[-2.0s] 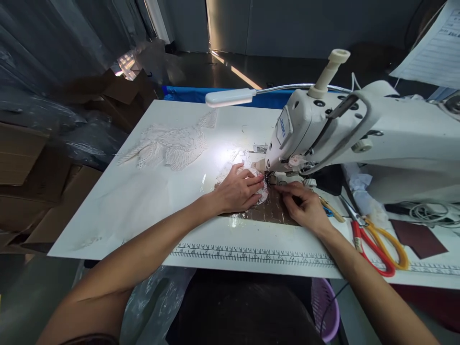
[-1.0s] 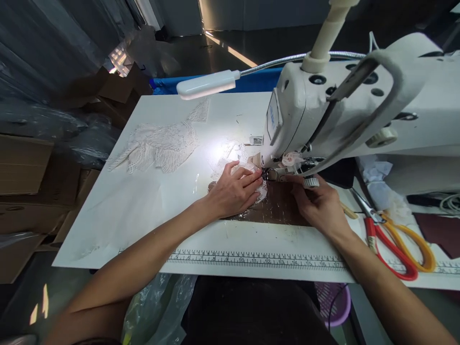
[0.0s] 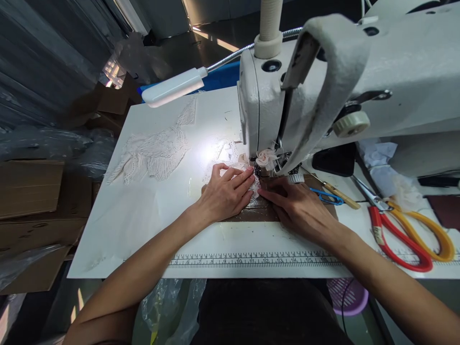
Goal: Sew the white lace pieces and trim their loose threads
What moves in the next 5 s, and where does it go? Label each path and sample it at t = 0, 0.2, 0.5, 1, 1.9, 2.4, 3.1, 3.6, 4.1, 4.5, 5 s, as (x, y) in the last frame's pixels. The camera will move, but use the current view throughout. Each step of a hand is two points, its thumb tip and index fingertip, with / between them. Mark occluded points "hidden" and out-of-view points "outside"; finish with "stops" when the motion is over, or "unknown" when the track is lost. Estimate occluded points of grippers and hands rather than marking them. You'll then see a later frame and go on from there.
white patterned lace piece: (241, 171) (240, 169) (237, 169) (234, 168) (232, 161) (236, 167) (233, 162) (229, 159) (227, 157) stops
left hand: (251, 192)/(257, 181) (251, 192)/(258, 181) (252, 192)/(257, 182) (252, 191)/(258, 182) (253, 183)/(256, 175) (241, 183)/(241, 184) (247, 191)/(254, 188) (249, 195)/(251, 191) (250, 194)/(252, 188) (249, 194)/(253, 183) (250, 193)/(250, 180)
right hand: (275, 200)/(256, 192) (275, 200)/(255, 191) (273, 200)/(255, 193) (274, 201)/(257, 191) (272, 194)/(258, 182) (286, 187)/(277, 184) (272, 198)/(254, 188) (272, 199)/(256, 189) (269, 195)/(258, 184) (268, 193)/(258, 182) (280, 178)/(273, 181)

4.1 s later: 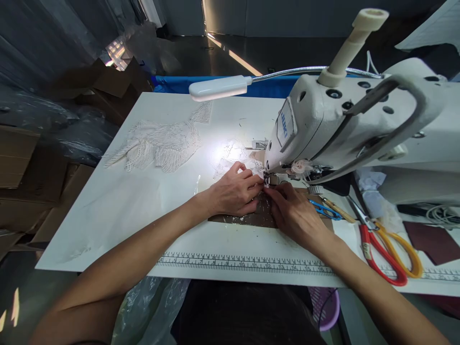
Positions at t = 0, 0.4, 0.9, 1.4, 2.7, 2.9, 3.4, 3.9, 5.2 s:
white patterned lace piece: (241, 161) (241, 160) (241, 159) (239, 155) (240, 189) (239, 193) (236, 204) (234, 213) (232, 219)
blue thread snips: (323, 210) (323, 210) hidden hidden (260, 186) (261, 187) (276, 198) (263, 206) (252, 201)
left hand: (259, 199)/(260, 193) (258, 199)/(261, 189) (259, 198)/(258, 185) (258, 197)/(263, 179) (238, 204)/(234, 193) (239, 210)/(235, 198) (239, 189)/(228, 193) (241, 207)/(237, 179) (241, 206)/(234, 178)
right hand: (276, 203)/(265, 191) (274, 200)/(265, 189) (288, 188)/(280, 189) unknown

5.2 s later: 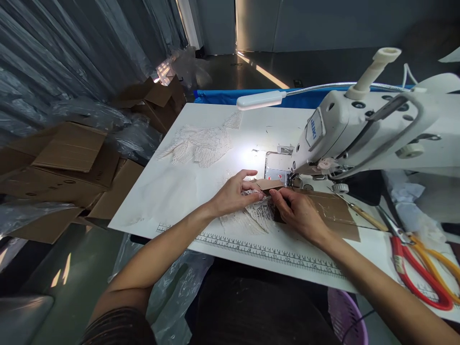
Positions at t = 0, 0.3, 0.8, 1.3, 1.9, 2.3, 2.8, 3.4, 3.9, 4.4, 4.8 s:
white patterned lace piece: (255, 211) (254, 211) (254, 214) (244, 204) (239, 210) (236, 216) (248, 241) (251, 244) (257, 238) (247, 236) (243, 178)
blue thread snips: (277, 195) (276, 194) (295, 203) (324, 242) stops
white eyelet lace piece: hidden hidden hidden (284, 253) (306, 298) (256, 319) (263, 250) (264, 249) (268, 244) (257, 241) (248, 181)
left hand: (266, 198)/(260, 175) (267, 197)/(260, 175) (271, 206)/(266, 181) (242, 177)/(239, 171) (232, 196)/(230, 177) (240, 199)/(236, 198) (254, 229)/(262, 224) (265, 241)/(260, 229) (265, 230)/(256, 208) (264, 219)/(260, 200) (261, 166)/(258, 167)
right hand: (270, 193)/(280, 209) (270, 194)/(277, 208) (292, 209)/(291, 207) (288, 242)/(282, 242) (298, 268)/(297, 279) (249, 293)/(243, 306) (261, 235)/(266, 231) (270, 242)/(265, 242) (273, 235)/(274, 234) (265, 221)/(269, 214) (303, 199)/(298, 191)

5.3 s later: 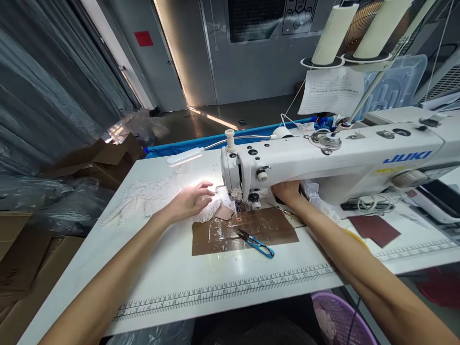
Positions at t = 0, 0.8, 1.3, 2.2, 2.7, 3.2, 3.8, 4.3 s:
white patterned lace piece: (268, 196) (204, 314) (205, 260) (207, 252) (210, 253) (209, 257) (209, 258) (206, 266)
left hand: (212, 200)/(214, 201) (221, 270)/(239, 237) (215, 240)/(219, 225) (212, 244)/(209, 237) (215, 244)/(219, 221) (215, 239)/(218, 231) (216, 237)/(215, 233) (221, 241)/(221, 237)
right hand: (272, 180)/(268, 171) (234, 275)/(222, 253) (218, 237)/(219, 236) (228, 240)/(224, 240) (227, 240)/(226, 239) (217, 238)/(226, 234) (220, 237)/(225, 236) (215, 235)/(218, 237)

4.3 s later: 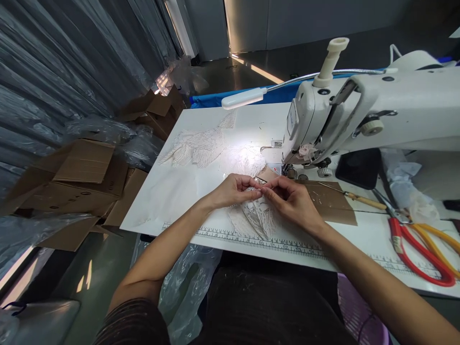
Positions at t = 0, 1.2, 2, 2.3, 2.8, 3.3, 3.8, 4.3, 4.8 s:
left hand: (266, 198)/(264, 195) (267, 198)/(263, 197) (267, 202)/(265, 200) (267, 202)/(266, 202) (267, 205)/(264, 206) (266, 204)/(265, 204) (265, 205)/(263, 205) (267, 208)/(263, 208) (267, 204)/(262, 203)
right hand: (261, 191)/(261, 193) (270, 186)/(270, 193) (272, 196)/(260, 192) (269, 200)/(259, 195) (267, 202)/(265, 203) (273, 194)/(268, 201) (268, 205)/(264, 205) (269, 207)/(271, 208) (265, 210)/(265, 200)

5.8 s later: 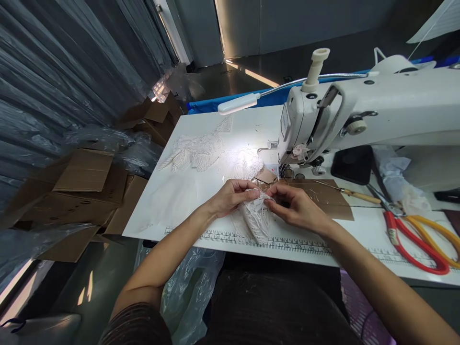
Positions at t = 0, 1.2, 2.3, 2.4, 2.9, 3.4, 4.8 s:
white patterned lace piece: (257, 218) (250, 237) (264, 221) (263, 220) (256, 219) (257, 231) (256, 227)
white eyelet lace piece: hidden hidden (321, 309) (299, 313) (303, 320) (257, 249) (272, 230)
left hand: (264, 197)/(261, 198) (268, 224)/(268, 227) (271, 208)/(266, 206) (269, 208)/(266, 203) (242, 201)/(235, 208) (269, 218)/(263, 211) (270, 222)/(263, 216)
right hand: (266, 204)/(266, 204) (293, 223)/(291, 198) (331, 299)/(330, 312) (312, 305)/(307, 316) (302, 309)/(300, 322) (278, 246)/(268, 246) (274, 223)/(274, 220)

